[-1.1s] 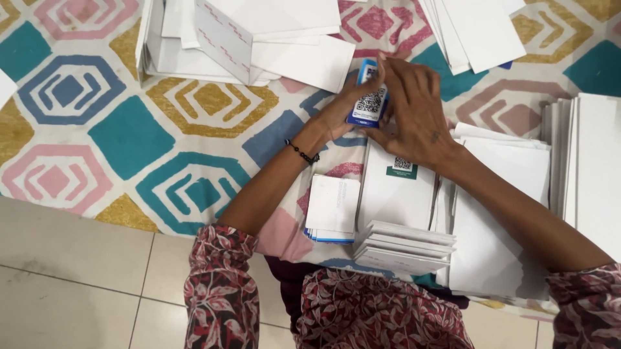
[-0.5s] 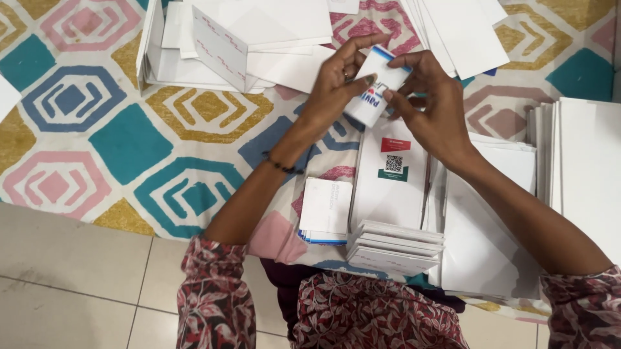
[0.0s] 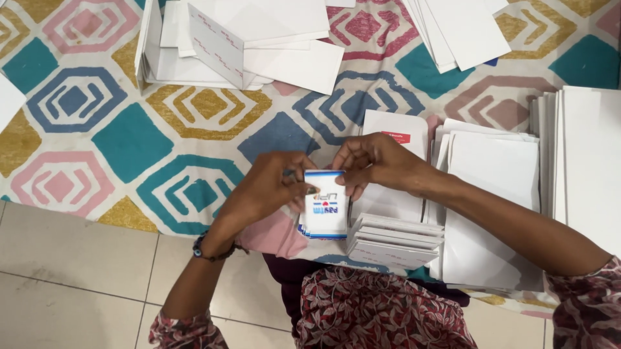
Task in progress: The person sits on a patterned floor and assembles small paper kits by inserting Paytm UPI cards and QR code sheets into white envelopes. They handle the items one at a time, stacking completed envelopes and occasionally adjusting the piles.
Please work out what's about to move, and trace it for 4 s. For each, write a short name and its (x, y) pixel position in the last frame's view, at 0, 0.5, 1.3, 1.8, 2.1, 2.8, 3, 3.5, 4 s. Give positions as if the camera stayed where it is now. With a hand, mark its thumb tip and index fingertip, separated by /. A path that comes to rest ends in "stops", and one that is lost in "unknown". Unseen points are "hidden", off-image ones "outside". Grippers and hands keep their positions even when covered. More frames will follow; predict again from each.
folded white sheet with red print: (215, 45) (215, 45) (215, 45) (278, 19) outside outside outside hidden hidden
loose pile of white envelopes: (256, 47) (256, 47) (259, 34) (275, 35) (279, 4) (316, 53) (326, 63) (338, 53) (357, 82)
long white envelope: (277, 17) (277, 17) (277, 17) outside outside (340, 25) (353, 37) outside (345, 10)
left hand: (315, 183)/(318, 175) (315, 124)/(310, 108) outside (238, 20)/(226, 6) (352, 9)/outside (329, 28)/outside (352, 35)/outside (349, 6)/outside outside
right hand: (342, 179)/(335, 170) (339, 184)/(349, 177) (368, 116)/(373, 115) (381, 93)/(385, 92) (401, 71)/(407, 62) (381, 77)/(387, 39) (404, 47)/(396, 38) (425, 23)/(435, 11) (397, 48)/(397, 40)

